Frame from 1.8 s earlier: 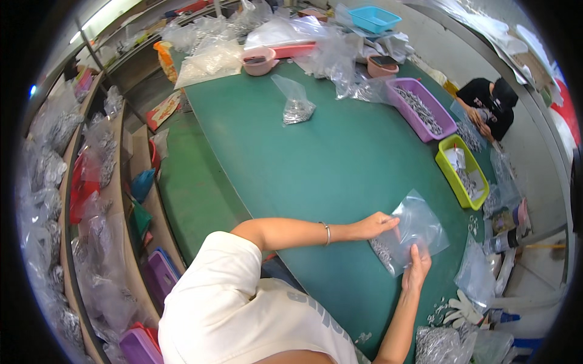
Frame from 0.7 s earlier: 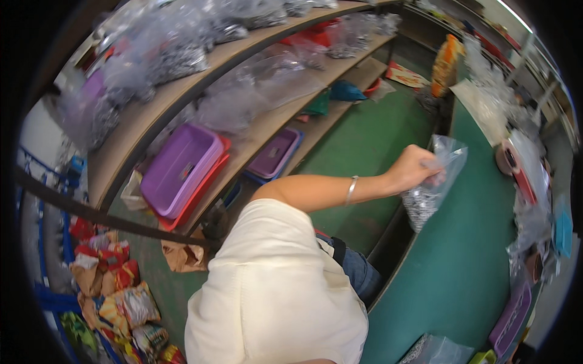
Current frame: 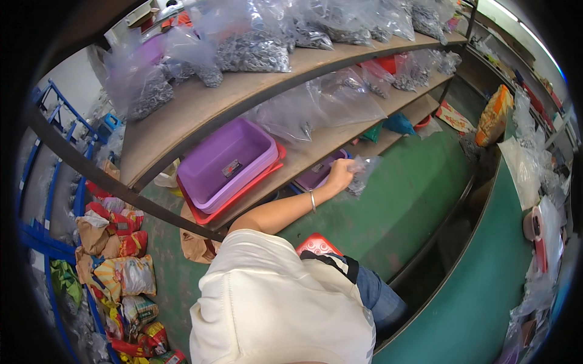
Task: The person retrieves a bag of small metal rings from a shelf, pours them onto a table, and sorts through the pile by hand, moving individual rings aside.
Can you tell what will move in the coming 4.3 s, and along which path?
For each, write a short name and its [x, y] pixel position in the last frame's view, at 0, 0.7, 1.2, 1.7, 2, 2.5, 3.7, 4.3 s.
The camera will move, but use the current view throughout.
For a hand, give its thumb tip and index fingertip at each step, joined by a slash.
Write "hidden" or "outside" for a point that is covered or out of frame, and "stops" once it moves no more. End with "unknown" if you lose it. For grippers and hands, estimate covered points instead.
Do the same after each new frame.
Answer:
small clear bag of metal parts: [361, 174] [196, 54] [201, 56] [137, 91] [137, 91] [137, 91] [137, 91] hidden
wide clear bag with a few metal parts: hidden hidden [479, 326] [473, 271] [411, 212] [181, 55] [192, 55] hidden
left hand: [358, 168]/[364, 167] [191, 12]/[197, 9] [185, 39]/[180, 38] [311, 95]/[302, 59] [373, 234]/[380, 194] [143, 53]/[150, 49] [214, 80]/[175, 77] [458, 242]/[478, 213]
right hand: outside outside [474, 355]/[478, 350] [486, 295]/[479, 290] [443, 226]/[428, 221] [357, 220]/[358, 199] [352, 252]/[351, 244] [378, 302]/[388, 292]

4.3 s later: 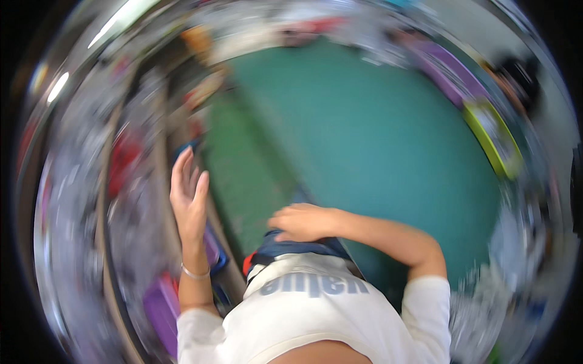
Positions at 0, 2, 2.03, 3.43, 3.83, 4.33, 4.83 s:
large clear bag for metal rings: [474, 328] [436, 218] [437, 208] [433, 163] stops
small metal piece: hidden hidden hidden [461, 293] [461, 294] [432, 262] [416, 253]
left hand: [207, 174]/[188, 150] [382, 250]/[398, 212] [385, 242]/[398, 206] [406, 133]/[382, 149] [403, 129]/[382, 152] [419, 251]/[421, 254] [415, 252]/[412, 256]
right hand: [280, 242]/[277, 229] [476, 222]/[474, 217] [476, 210]/[473, 207] [459, 293]/[466, 293] [461, 296]/[464, 297] [435, 265]/[439, 262] [457, 293]/[464, 290]

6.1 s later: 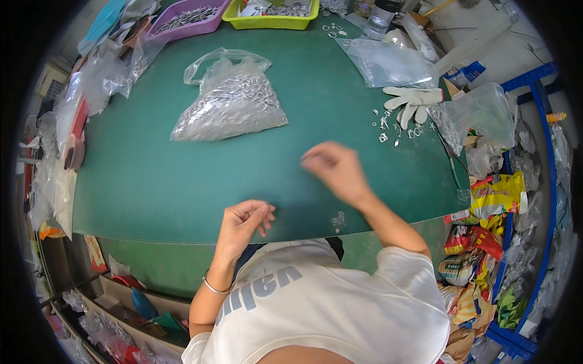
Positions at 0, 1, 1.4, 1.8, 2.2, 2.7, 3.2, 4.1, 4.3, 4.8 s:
left hand: [265, 207]/[272, 208] [283, 196]/[290, 195] [246, 211]/[251, 205] [240, 206]/[248, 194] [168, 284]/[177, 277] outside unknown
right hand: [312, 163]/[312, 161] [338, 154]/[330, 150] [326, 145]/[326, 144] [355, 120]/[349, 120] [226, 219]/[228, 221] [212, 277]/[216, 278] [210, 292]/[214, 292] [206, 363]/outside outside outside

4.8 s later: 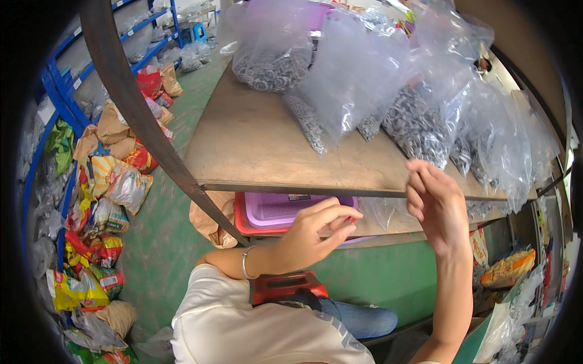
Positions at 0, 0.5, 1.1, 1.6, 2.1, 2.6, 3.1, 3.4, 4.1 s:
wide clear bag with a few metal parts: [339, 91] [339, 91] [255, 92] [348, 90] [350, 89] [349, 90] [347, 97] [344, 98] [306, 75]
left hand: [349, 230]/[357, 215] [310, 171]/[296, 130] [270, 138]/[268, 133] [314, 144]/[315, 140] [317, 147]/[316, 143] [316, 148]/[316, 145] [316, 151]/[316, 146] [320, 152]/[320, 148] [299, 135]/[292, 128]
right hand: [424, 168]/[407, 167] [333, 118]/[341, 122] [346, 118]/[347, 110] [382, 85]/[364, 95] [394, 77]/[391, 89] [386, 63]/[381, 79] [339, 72]/[335, 82] [325, 89]/[318, 95] [361, 82]/[366, 87]

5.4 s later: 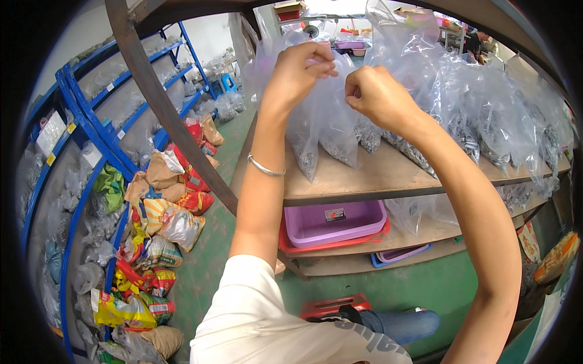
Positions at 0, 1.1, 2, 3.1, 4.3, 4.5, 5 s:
wide clear bag with a few metal parts: [305, 123] [305, 116] [337, 98] hidden hidden hidden hidden
left hand: [330, 65]/[332, 59] [290, 61]/[283, 46] [310, 114]/[324, 106] [335, 136]/[318, 117] unknown
right hand: [355, 99]/[354, 95] [358, 90]/[362, 93] [343, 114]/[332, 116] [371, 201]/[390, 177] unknown

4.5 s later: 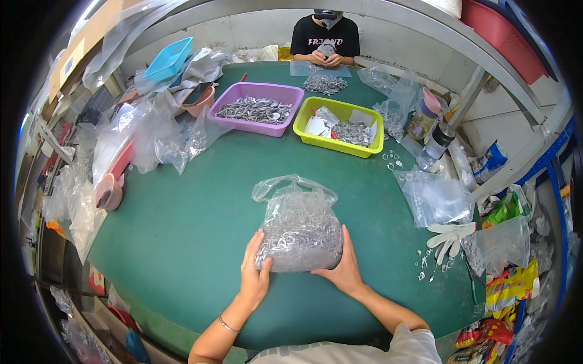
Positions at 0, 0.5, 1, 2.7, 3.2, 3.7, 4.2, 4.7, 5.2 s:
large clear bag for metal rings: [300, 229] [302, 234] [299, 246] [304, 243] [302, 237] [319, 207] [337, 219] [344, 236] [374, 190]
pile of small metal rings: hidden hidden hidden hidden hidden [265, 271] [270, 286] [263, 275] [263, 275]
left hand: [274, 257]/[263, 233] [258, 240]/[262, 237] [251, 245]/[249, 247] [267, 232]/[261, 238] [262, 211]/[267, 207] [262, 133]/[265, 133] [291, 167]/[296, 163] [365, 271]/[377, 258] [311, 240]/[293, 215]
right hand: [312, 271]/[346, 225] [313, 275]/[344, 236] [326, 291]/[347, 271] [325, 287]/[338, 293] [341, 265]/[347, 280] [399, 188]/[405, 215] [423, 200]/[419, 213] [382, 239]/[387, 228] [412, 169]/[410, 158]

